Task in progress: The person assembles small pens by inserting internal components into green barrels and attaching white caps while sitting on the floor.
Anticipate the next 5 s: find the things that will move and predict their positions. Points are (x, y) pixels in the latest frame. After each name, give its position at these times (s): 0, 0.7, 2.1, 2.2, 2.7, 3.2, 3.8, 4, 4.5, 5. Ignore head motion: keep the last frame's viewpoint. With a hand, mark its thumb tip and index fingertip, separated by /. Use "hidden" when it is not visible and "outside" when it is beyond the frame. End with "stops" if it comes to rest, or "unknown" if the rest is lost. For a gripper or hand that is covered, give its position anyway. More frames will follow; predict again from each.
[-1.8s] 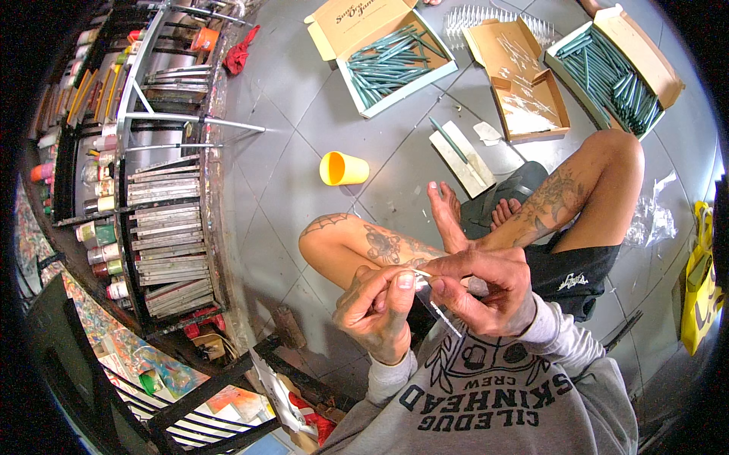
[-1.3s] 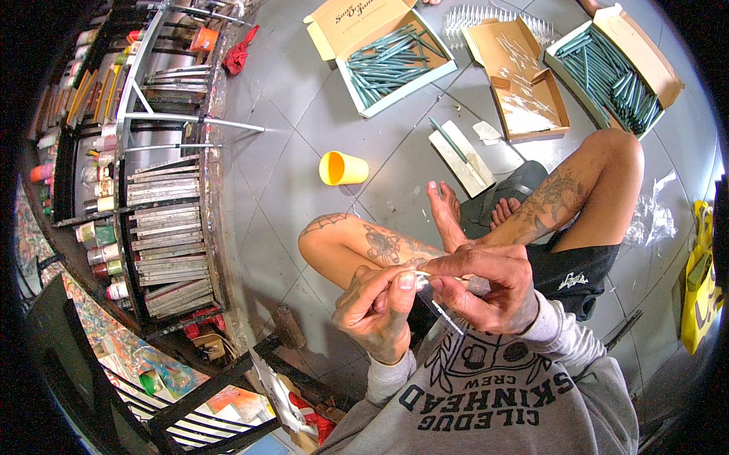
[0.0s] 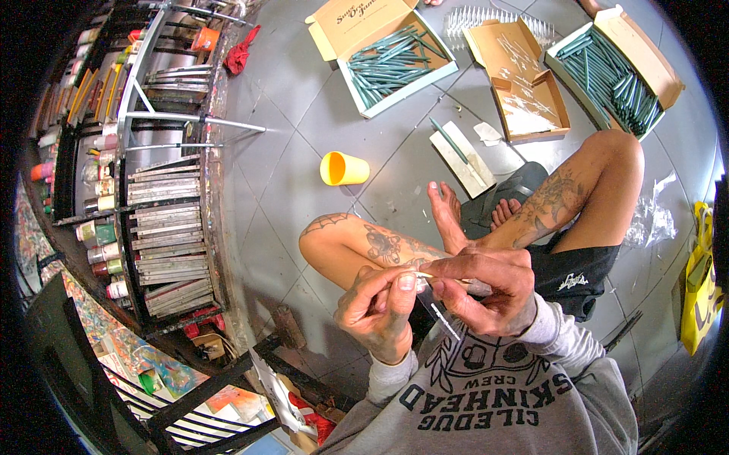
clear plastic pen sleeve: (440, 313) (441, 311) (450, 311) (442, 311) (428, 302) (408, 311) stops
thin wooden stick: (431, 275) (428, 272) (438, 233) (435, 233) (423, 226) (412, 248) (399, 276) stops
left hand: (405, 276)/(399, 265) (408, 275)/(403, 263) (426, 276)/(424, 265) (426, 276)/(422, 267) (406, 262)/(400, 257) (371, 267)/(371, 259) (370, 271)/(365, 264) stops
right hand: (447, 286)/(434, 277) (447, 283)/(434, 273) (453, 268)/(449, 261) (444, 284)/(452, 265) (450, 265)/(438, 258) (434, 276)/(421, 257) (415, 288)/(407, 269) (412, 296)/(401, 277) stops

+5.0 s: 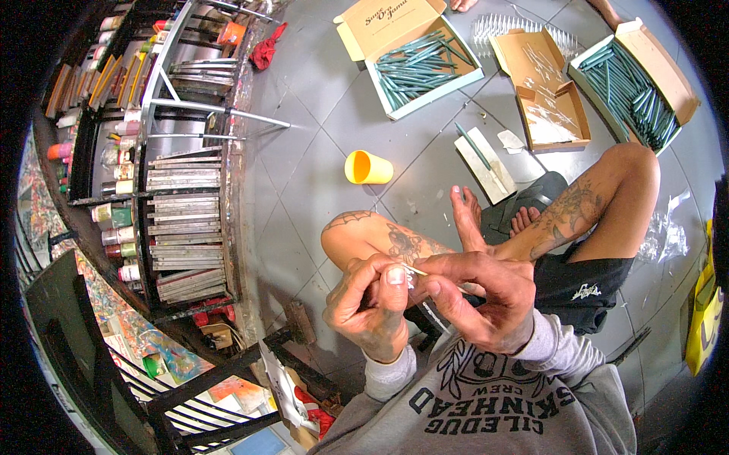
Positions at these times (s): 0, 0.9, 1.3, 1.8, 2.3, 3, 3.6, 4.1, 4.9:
right hand: (435, 287)/(427, 274) (435, 287)/(427, 271) (434, 289)/(422, 267) (433, 289)/(421, 271) (431, 288)/(420, 269) (431, 286)/(421, 269) (430, 284)/(421, 267) (431, 283)/(420, 268) (445, 269)/(434, 258)

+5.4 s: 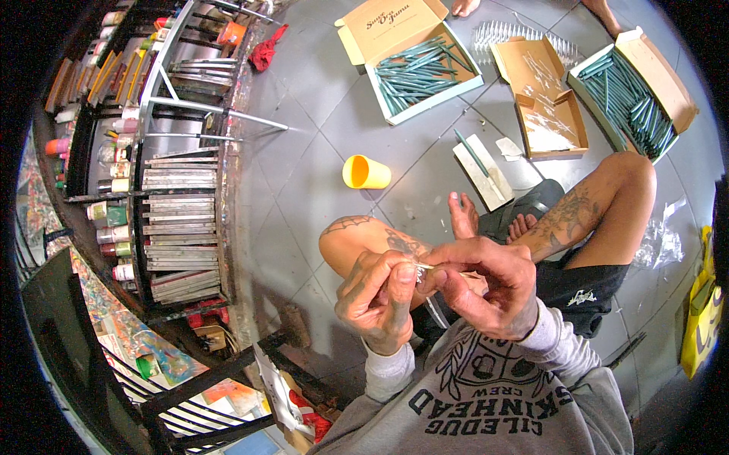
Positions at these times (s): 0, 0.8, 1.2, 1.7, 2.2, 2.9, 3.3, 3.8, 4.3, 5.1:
clear plastic pen sleeve: (433, 306) (442, 294) (444, 281) (444, 275) (448, 261) hidden hidden hidden (467, 234) (490, 223)
thin wooden stick: (428, 266) (452, 267) (460, 262) hidden hidden hidden hidden hidden hidden hidden
left hand: (405, 266)/(404, 262) (422, 263)/(415, 256) (434, 267)/(425, 254) (445, 280)/(429, 255) (445, 273)/(434, 254) (461, 270)/(463, 260) (471, 272)/(462, 256) (468, 263)/(461, 251) (455, 226)/(455, 219) (477, 222)/(478, 210)
right hand: (448, 274)/(440, 261) (451, 279)/(449, 264) (453, 269)/(454, 255) (456, 276)/(456, 265) (459, 253)/(462, 245) (480, 231)/(491, 224) (485, 231)/(497, 224) (481, 243)/(487, 233) (530, 179)/(531, 179) (494, 217)/(495, 204)

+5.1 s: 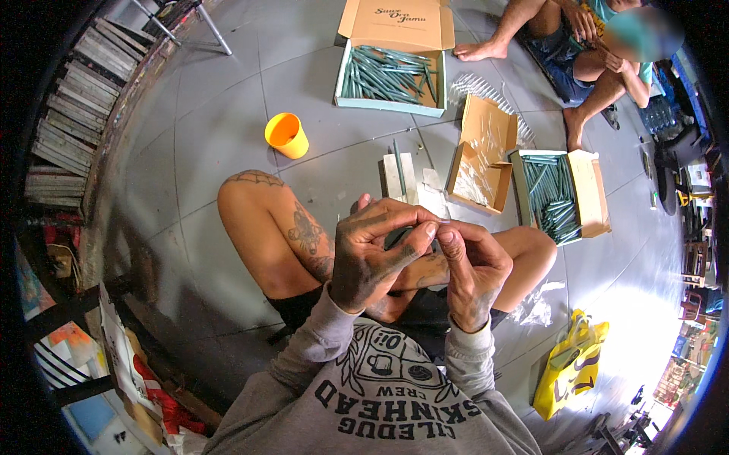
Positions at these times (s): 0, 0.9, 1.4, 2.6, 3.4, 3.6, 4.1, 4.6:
clear plastic pen sleeve: (436, 239) (436, 213) (403, 186) stops
left hand: (430, 234)/(429, 223) (389, 182)/(388, 175) (388, 143)/(386, 146) (390, 148)/(391, 154) stops
right hand: (443, 235)/(442, 224) (436, 193)/(433, 192) (404, 160)/(402, 162) (401, 165)/(397, 168) stops

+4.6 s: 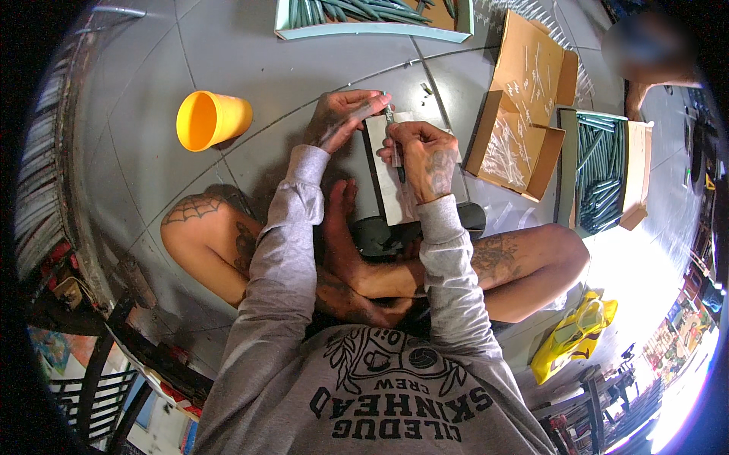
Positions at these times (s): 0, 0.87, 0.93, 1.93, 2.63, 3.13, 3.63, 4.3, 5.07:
teal green pen: (394, 139) (394, 139) (394, 139) (393, 137) (392, 137) (394, 138) (393, 140) (390, 135) (379, 131)
clear plastic pen sleeve: (399, 165) (399, 165) (399, 165) (398, 163) (398, 160) (398, 157) (396, 157) (397, 161) (383, 158)
left hand: (384, 98)/(383, 98) (380, 99)/(385, 97) (380, 99)/(385, 98) (389, 103)/(383, 97) (391, 104)/(379, 97) (389, 103)/(382, 96) (387, 101)/(386, 98) (393, 116)/(376, 88) (388, 113)/(370, 87)
right hand: (397, 125)/(392, 134) (398, 128)/(392, 134) (397, 128)/(391, 134) (397, 127)/(391, 133) (395, 131)/(394, 141) (391, 132)/(396, 144) (394, 131)/(393, 147) (391, 117)/(390, 149) (378, 126)/(382, 138)

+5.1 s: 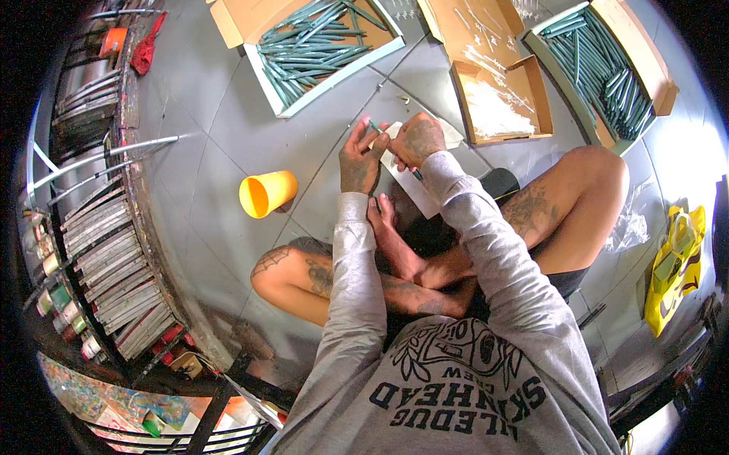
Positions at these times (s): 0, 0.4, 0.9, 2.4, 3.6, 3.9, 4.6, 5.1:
clear plastic pen sleeve: (409, 168) (412, 164) (414, 161) (414, 160) (415, 163) (415, 164) (402, 147) (409, 154)
left hand: (385, 132)/(368, 119) (389, 133)/(378, 121) (393, 131)/(361, 113) (400, 141)/(393, 126) (398, 136)/(392, 122) stops
right hand: (391, 145)/(400, 153) (391, 142)/(408, 152) (402, 147)/(410, 150) (410, 152)/(414, 155) (408, 155)/(416, 154) (410, 156)/(415, 157) (393, 150)/(413, 151) (402, 156)/(416, 156)

